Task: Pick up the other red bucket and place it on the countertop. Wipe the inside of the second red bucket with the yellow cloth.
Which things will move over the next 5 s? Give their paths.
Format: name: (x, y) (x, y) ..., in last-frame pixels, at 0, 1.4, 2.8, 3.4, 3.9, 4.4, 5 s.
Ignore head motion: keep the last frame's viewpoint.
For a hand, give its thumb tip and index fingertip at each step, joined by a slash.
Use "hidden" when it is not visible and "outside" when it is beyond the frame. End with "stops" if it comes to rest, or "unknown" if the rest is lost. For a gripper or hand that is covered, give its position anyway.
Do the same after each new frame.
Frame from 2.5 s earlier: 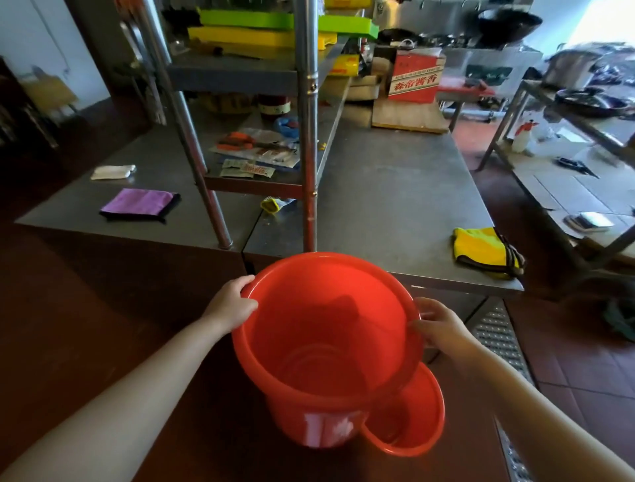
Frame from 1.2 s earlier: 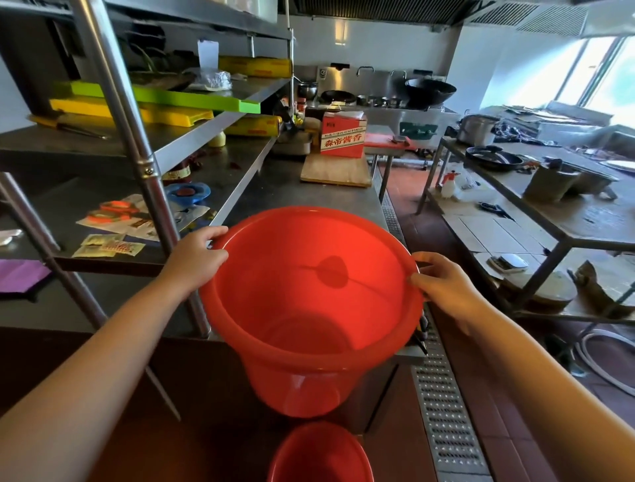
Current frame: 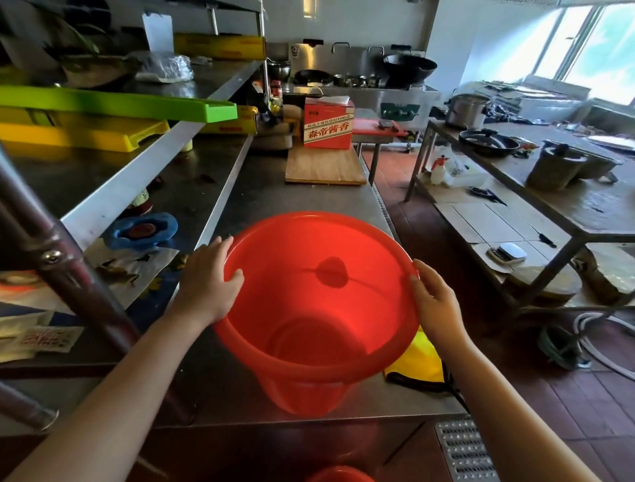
red plastic bucket: (314, 308) (311, 310) (311, 310) (311, 310) (311, 311) (348, 331) (381, 350)
yellow cloth with black trim: (419, 362) (414, 353) (411, 229) (336, 274) (340, 283) (369, 298) (353, 318)
left hand: (239, 269)/(229, 237) (315, 306)/(308, 277) (316, 305)/(308, 278) (263, 284)/(248, 253) (228, 268)/(221, 240) (279, 252)/(276, 215) (313, 271)/(329, 223)
right hand: (410, 275)/(411, 260) (417, 354)/(411, 344) (427, 223)/(424, 195) (347, 267)/(336, 241) (356, 277)/(344, 252) (379, 289)/(370, 264) (359, 315)/(365, 309)

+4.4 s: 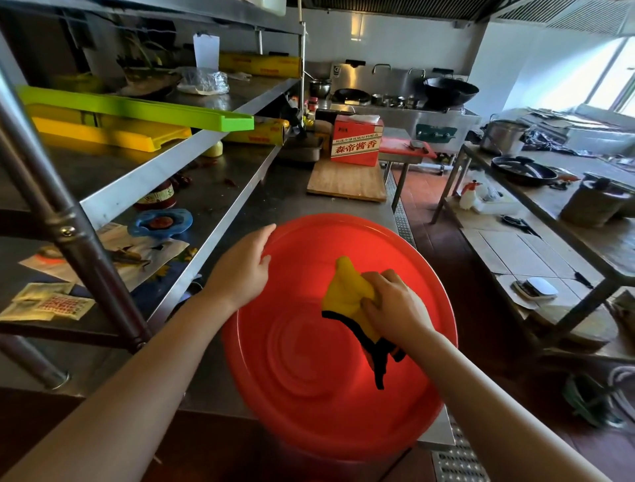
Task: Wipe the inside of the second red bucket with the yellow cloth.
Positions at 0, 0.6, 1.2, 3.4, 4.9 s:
red plastic bucket: (332, 338) (359, 360) (367, 359) (337, 328) (365, 329)
yellow cloth with black trim: (354, 308) (343, 328) (337, 325) (344, 312) (323, 305)
left hand: (270, 252)/(273, 218) (297, 273)/(316, 229) (298, 274)/(321, 230) (276, 256)/(297, 211) (316, 252)/(344, 213)
right hand: (365, 300)/(360, 275) (350, 326)/(356, 321) (335, 317)/(338, 302) (342, 338)/(333, 331) (296, 305)/(292, 285)

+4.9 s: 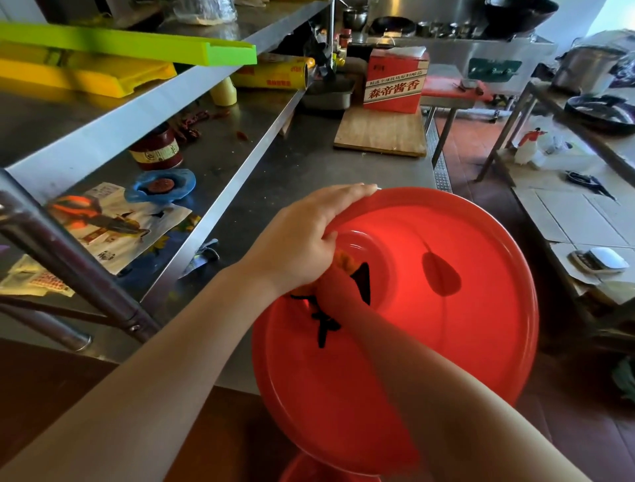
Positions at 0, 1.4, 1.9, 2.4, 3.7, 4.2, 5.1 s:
red plastic bucket: (389, 323) (391, 335) (395, 340) (392, 337) (382, 294) (383, 277) (424, 283)
yellow cloth with black trim: (342, 283) (356, 319) (359, 337) (362, 359) (391, 410) (380, 386) (388, 347)
left hand: (329, 231)/(368, 180) (348, 235)/(391, 188) (358, 241)/(403, 200) (356, 232)/(408, 193) (357, 188)/(401, 153) (341, 187)/(351, 132) (332, 233)/(360, 174)
right hand: (312, 282)/(307, 259) (360, 316)/(361, 301) unknown

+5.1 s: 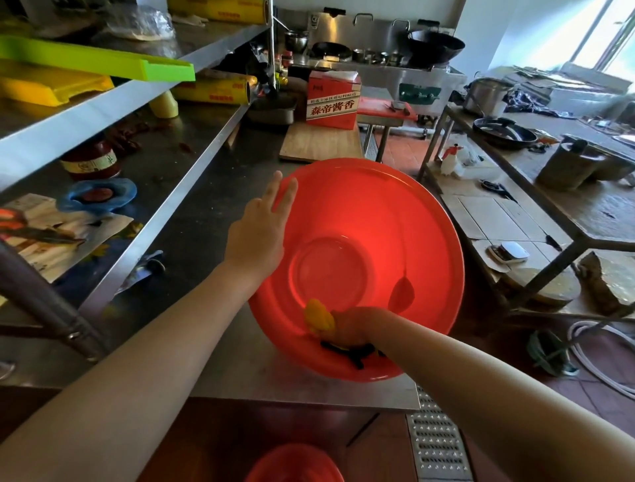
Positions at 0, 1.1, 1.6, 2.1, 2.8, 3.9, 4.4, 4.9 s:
red plastic bucket: (352, 268) (356, 279) (356, 284) (366, 284) (381, 291) (384, 316) (386, 307) (394, 300)
yellow cloth with black trim: (329, 330) (336, 335) (350, 367) (357, 362) (344, 337) (371, 381) (404, 414) (385, 351)
left hand: (273, 231)/(292, 178) (277, 232)/(307, 186) (283, 229)/(311, 186) (297, 226)/(328, 182) (312, 231)/(349, 189) (330, 239)/(367, 207) (332, 229)/(374, 194) (336, 225)/(380, 188)
right hand: (313, 331)/(320, 331) (324, 315)/(332, 326) (333, 345)/(333, 348) (354, 338)/(360, 344) (348, 321)/(350, 318) (362, 364)/(366, 351) (396, 392)/(398, 368) (378, 333)/(387, 325)

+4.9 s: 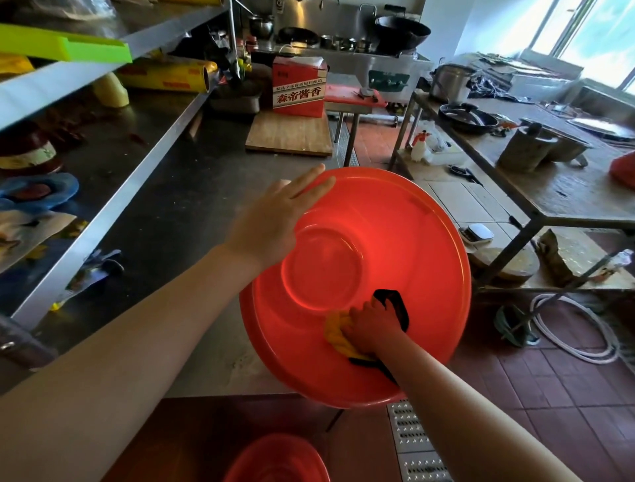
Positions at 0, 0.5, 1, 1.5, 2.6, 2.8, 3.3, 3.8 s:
red plastic bucket: (351, 284) (360, 293) (361, 301) (357, 307) (350, 291) (348, 290) (350, 273) (309, 266)
yellow cloth with black trim: (352, 336) (339, 324) (351, 341) (372, 375) (392, 375) (387, 377) (350, 374) (284, 366)
left hand: (291, 212)/(332, 172) (301, 225)/(348, 192) (314, 224)/(360, 190) (315, 219)/(359, 192) (301, 207)/(351, 180) (294, 206)/(331, 159) (270, 240)/(261, 191) (249, 198)/(270, 147)
right hand: (344, 319)/(355, 310) (337, 307)/(345, 306) (343, 323)/(353, 319) (362, 362)/(372, 347) (441, 374)/(404, 354) (437, 384)/(399, 361) (383, 398)/(356, 361) (294, 393)/(285, 336)

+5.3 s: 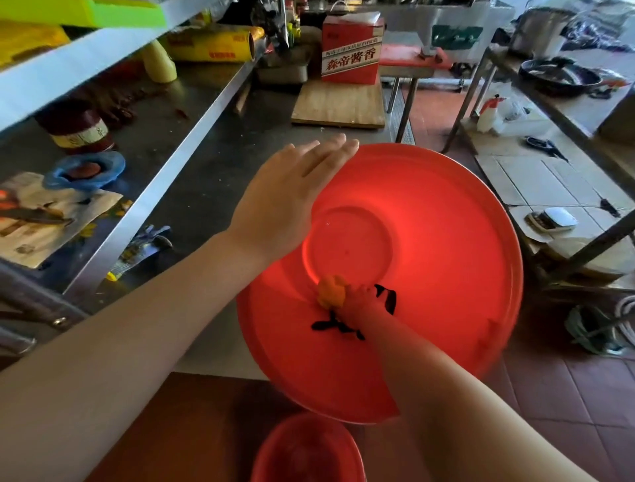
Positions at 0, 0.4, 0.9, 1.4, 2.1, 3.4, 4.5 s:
red plastic bucket: (377, 280) (375, 289) (369, 292) (370, 284) (383, 294) (387, 310) (407, 310)
yellow cloth with black trim: (342, 301) (343, 314) (345, 348) (371, 400) (360, 323) (396, 435) (384, 321)
left hand: (312, 184)/(348, 140) (306, 192)/(352, 147) (312, 190)/(351, 144) (306, 184)/(356, 138) (331, 192)/(383, 150) (367, 201)/(425, 169) (373, 210)/(453, 187)
right hand: (340, 309)/(350, 289) (339, 322)/(350, 305) (330, 365)/(352, 344) (354, 385)/(377, 367) (349, 312)/(367, 306) (389, 436)/(389, 384) (376, 313)/(386, 307)

